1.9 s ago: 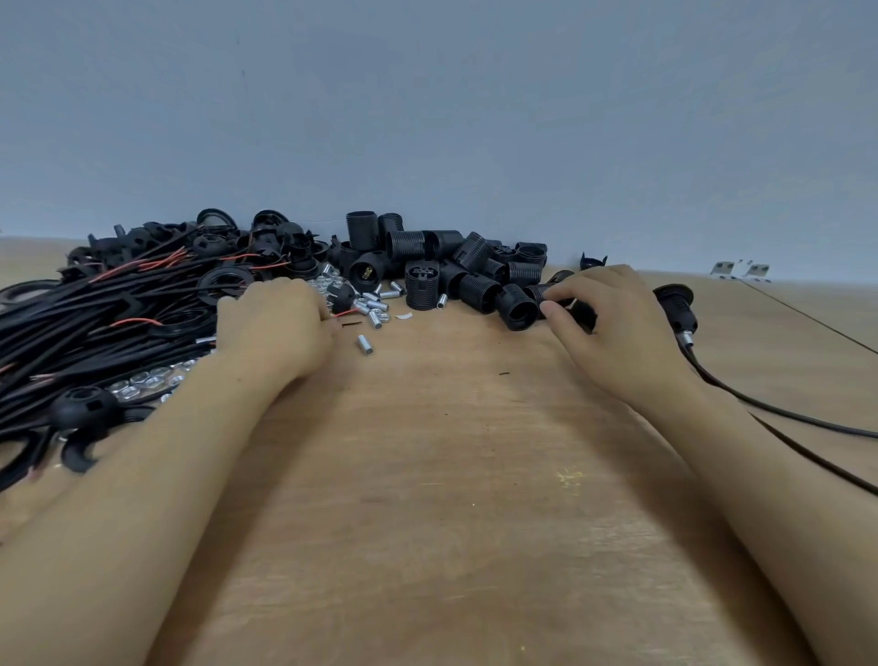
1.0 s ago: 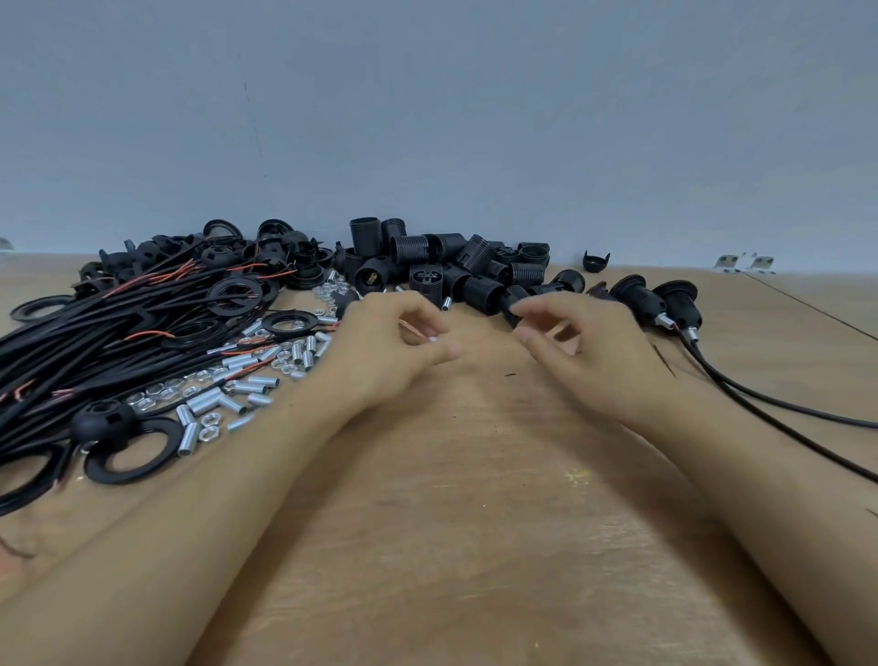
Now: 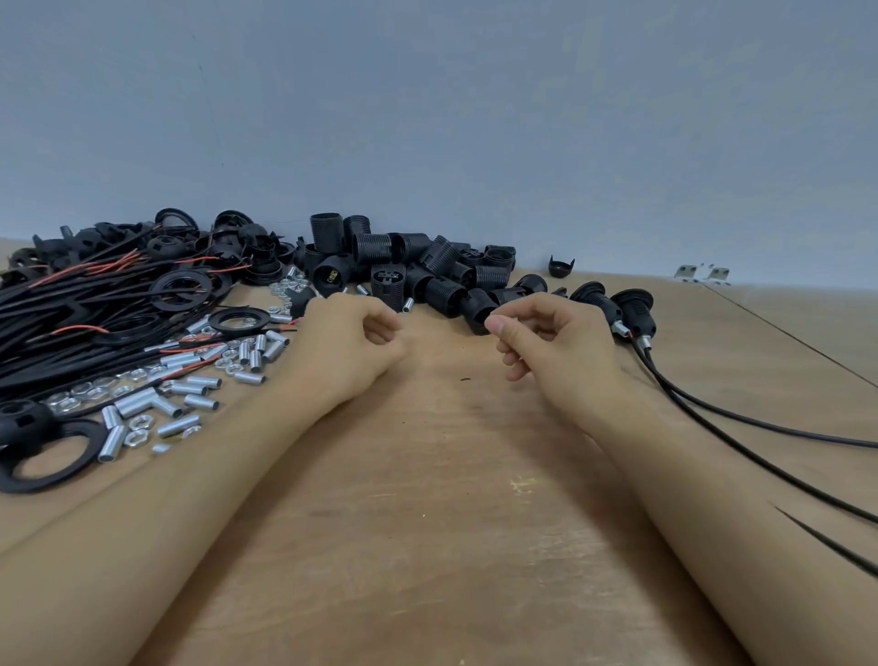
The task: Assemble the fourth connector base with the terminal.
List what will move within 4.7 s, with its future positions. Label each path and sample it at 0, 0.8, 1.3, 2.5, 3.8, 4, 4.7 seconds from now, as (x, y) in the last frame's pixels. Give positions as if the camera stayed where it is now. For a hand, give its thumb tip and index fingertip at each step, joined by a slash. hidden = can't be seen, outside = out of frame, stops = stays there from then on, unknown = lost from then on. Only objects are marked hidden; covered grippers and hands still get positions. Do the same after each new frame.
left hand: (395, 341)/(405, 329) (440, 337)/(457, 336) (437, 346)/(449, 330) (392, 261)/(435, 278) (414, 305)/(444, 298) (433, 325)/(447, 297) (301, 306)/(308, 286)
right hand: (492, 321)/(491, 323) (462, 341)/(456, 330) (454, 335)/(455, 344) (472, 301)/(476, 341) (466, 307)/(468, 343) (467, 309)/(470, 346) (465, 316)/(471, 350)

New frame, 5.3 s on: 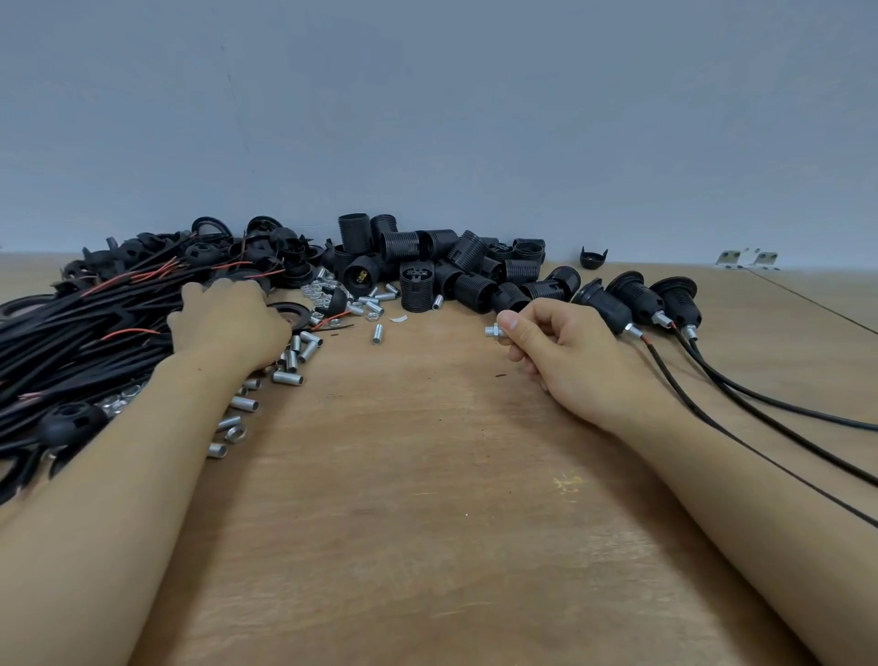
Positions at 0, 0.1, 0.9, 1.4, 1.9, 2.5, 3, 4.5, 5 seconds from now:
threaded metal tube: (492, 331) (493, 331) (492, 332) (489, 329) (488, 314) (484, 330) (486, 328) (497, 334) (497, 336)
small metal hex nut: (495, 331) (495, 331) (495, 332) (493, 329) (489, 314) (482, 330) (483, 328) (487, 335) (490, 337)
black domed connector cap: hidden hidden hidden (381, 216) (464, 326) (467, 332) (466, 331) (471, 341) (474, 346)
left hand: (265, 309)/(256, 304) (267, 307)/(263, 304) (311, 279)/(301, 270) (388, 220)/(382, 196) (455, 306)/(468, 297) (467, 313)/(476, 307) (465, 321)/(473, 305) (473, 327)/(477, 314) (476, 323)/(484, 322)
right hand: (501, 309)/(506, 342) (500, 309)/(507, 344) (502, 313)/(507, 344) (498, 316)/(499, 337) (498, 318)/(492, 306) (492, 337)/(490, 334) (497, 329)/(491, 325) (505, 289)/(510, 368) (488, 320)/(507, 361)

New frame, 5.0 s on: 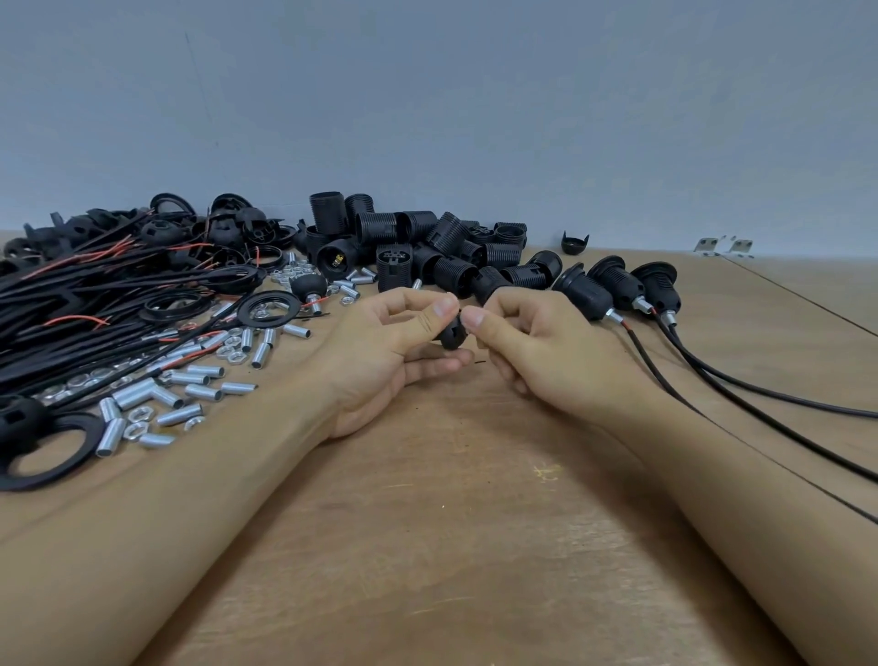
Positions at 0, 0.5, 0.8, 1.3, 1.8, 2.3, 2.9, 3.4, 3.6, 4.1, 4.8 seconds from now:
small metal hex nut: (469, 322) (473, 323) (472, 320) (471, 314) (485, 308) (479, 316) (477, 314) hidden hidden hidden hidden
black domed connector cap: (453, 331) (456, 317) (452, 326) (455, 311) (471, 309) (463, 318) (460, 313) (476, 302) (484, 294) (475, 296) (472, 298)
black cable with red and black wires: hidden hidden hidden hidden hidden hidden (258, 262) (303, 279) (279, 279) stops
left hand: (454, 307)/(463, 306) (468, 326)/(458, 302) (460, 312)/(450, 300) (472, 341)/(446, 287) (450, 313)/(439, 282) (202, 308)/(210, 270) (238, 255)/(250, 248) (429, 282)/(452, 273) (413, 270)/(419, 277) (420, 280)/(428, 284) (427, 286)/(430, 295)
right hand: (467, 304)/(486, 347) (477, 297)/(497, 356) (466, 305)/(478, 345) (478, 285)/(478, 345) (488, 286)/(506, 336) (482, 297)/(483, 345) (482, 301)/(478, 341) (493, 309)/(502, 328) (498, 305)/(504, 322) (494, 313)/(497, 316) (494, 317)/(493, 322)

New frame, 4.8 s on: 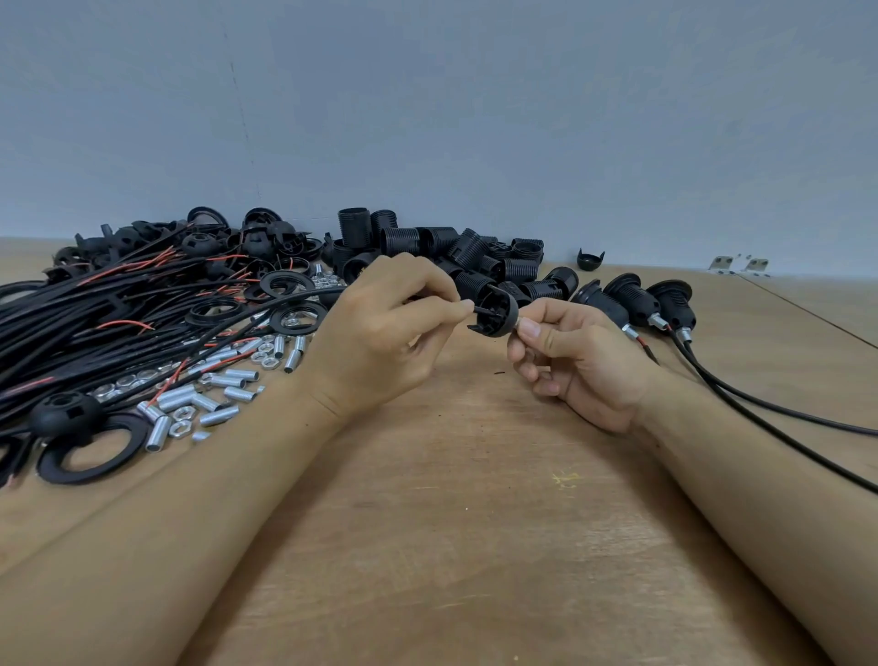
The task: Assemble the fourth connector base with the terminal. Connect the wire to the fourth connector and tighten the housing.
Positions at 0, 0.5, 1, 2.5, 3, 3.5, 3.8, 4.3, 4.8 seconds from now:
threaded metal tube: hidden (499, 309) (555, 292) (524, 322) (535, 358) (545, 397) hidden hidden hidden
small metal hex nut: hidden (498, 309) (554, 292) (517, 324) (528, 359) (540, 396) hidden hidden hidden
black domed connector cap: (495, 312) (480, 305) (538, 288) (497, 329) (521, 338) (519, 387) (578, 357) (566, 370) (538, 399)
black cable with red and black wires: (318, 293) (314, 315) (446, 272) (546, 315) (494, 336) (510, 366) (564, 280) (538, 293) (523, 371)
black cylindrical socket body: (471, 284) (471, 284) (471, 284) (471, 284) (471, 284) (471, 284) (484, 293) (463, 274) (465, 352)
left hand: (453, 299)/(455, 309) (442, 309)/(449, 285) (402, 270)/(405, 271) (476, 343)/(466, 349) (471, 336)/(486, 305) (467, 314)/(467, 282) (459, 298)/(496, 268) (476, 270)/(461, 245) (489, 294)/(493, 325)
right hand: (516, 330)/(515, 335) (505, 310)/(499, 311) (557, 294)/(554, 297) (541, 325)/(520, 310) (495, 346)/(496, 321) (492, 339)/(492, 353) (576, 283)/(572, 285) (546, 295)/(541, 303) (491, 329)/(491, 335)

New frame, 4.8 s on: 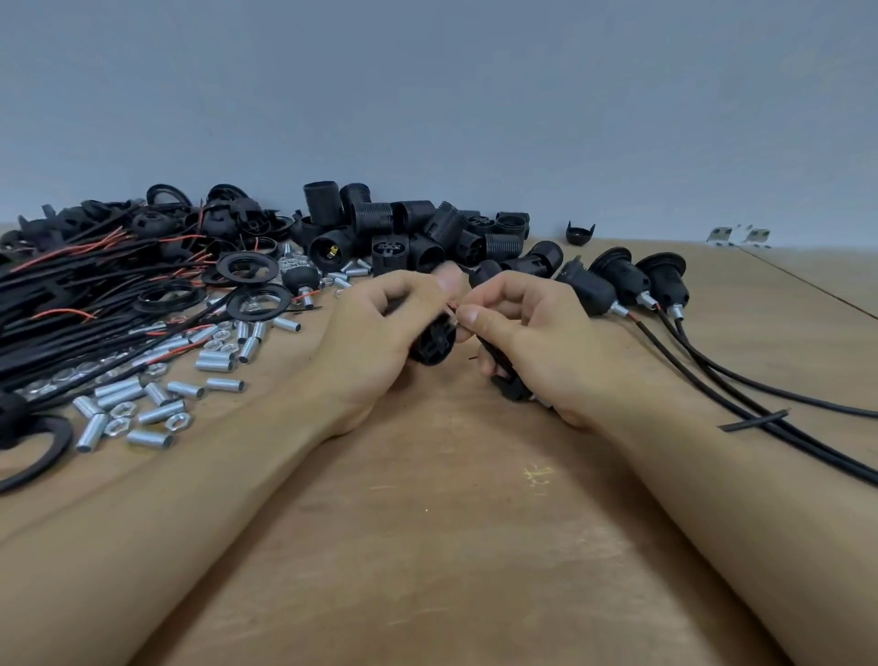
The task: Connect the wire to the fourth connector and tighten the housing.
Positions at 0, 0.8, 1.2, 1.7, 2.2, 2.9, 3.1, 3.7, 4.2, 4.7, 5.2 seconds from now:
black domed connector cap: (513, 386) (505, 382) (496, 385) (503, 397) hidden hidden hidden (474, 395) (483, 388) (496, 404) (504, 414)
black cable with red and black wires: (497, 356) (479, 308) (480, 315) (487, 323) (486, 340) (481, 348) (480, 350) (476, 341) (470, 293) (433, 314) (427, 321)
black cylindrical socket body: (431, 336) (399, 324) (404, 326) (408, 329) (412, 324) (405, 321) (407, 322) (393, 318) (414, 322) (412, 322) (417, 330)
left hand: (455, 271)/(461, 305) (418, 265)/(419, 318) (423, 271)/(415, 316) (425, 272)/(420, 313) (412, 272)/(409, 303) (407, 280)/(412, 305) (408, 284)/(414, 313) (406, 282)/(401, 313) (413, 278)/(431, 307) (408, 275)/(417, 304) (406, 276)/(410, 310)
right hand: (462, 310)/(462, 316) (433, 317)/(432, 319) (428, 324)/(426, 335) (434, 328)/(448, 350) (423, 320)/(428, 329) (412, 335)/(423, 343) (413, 336)/(428, 349) (417, 321)/(414, 336) (452, 297)/(434, 225) (436, 303)/(429, 308) (433, 314)/(434, 331)

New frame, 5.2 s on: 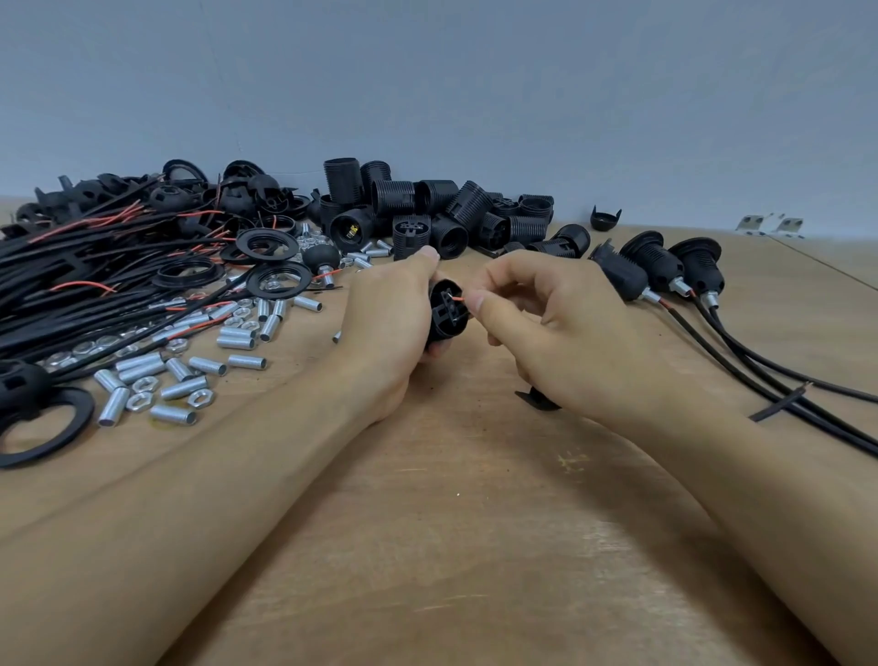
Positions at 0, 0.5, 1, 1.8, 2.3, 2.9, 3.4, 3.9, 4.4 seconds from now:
threaded metal tube: hidden (585, 415) (578, 410) (569, 401) (574, 402) (562, 345) hidden hidden hidden
small metal hex nut: hidden (579, 413) (573, 406) (563, 397) (560, 372) (556, 341) hidden hidden hidden
black domed connector cap: (539, 398) (552, 407) (534, 404) (541, 385) (541, 373) (529, 330) (525, 305) (543, 306) (535, 305)
black cable with red and black wires: (460, 299) (621, 435) (603, 430) (607, 424) (647, 439) (598, 364) (496, 313) (469, 309) (459, 301)
black cylindrical socket body: (446, 310) (446, 315) (448, 328) (446, 326) (448, 332) (433, 318) (440, 330) (433, 317) (433, 313)
left hand: (434, 254)/(440, 289) (424, 238)/(438, 309) (426, 245)/(432, 322) (484, 295)/(478, 300) (469, 301)/(474, 311) (456, 289)/(459, 293) (461, 293)/(460, 304) (457, 281)/(468, 303) (463, 261)/(474, 305)
right hand: (465, 293)/(468, 310) (469, 300)/(473, 329) (460, 305)/(469, 320) (478, 303)/(477, 291) (533, 405)/(528, 381) (527, 310)/(492, 310) (496, 324)/(485, 304) (476, 312)/(493, 329) (469, 306)/(482, 334)

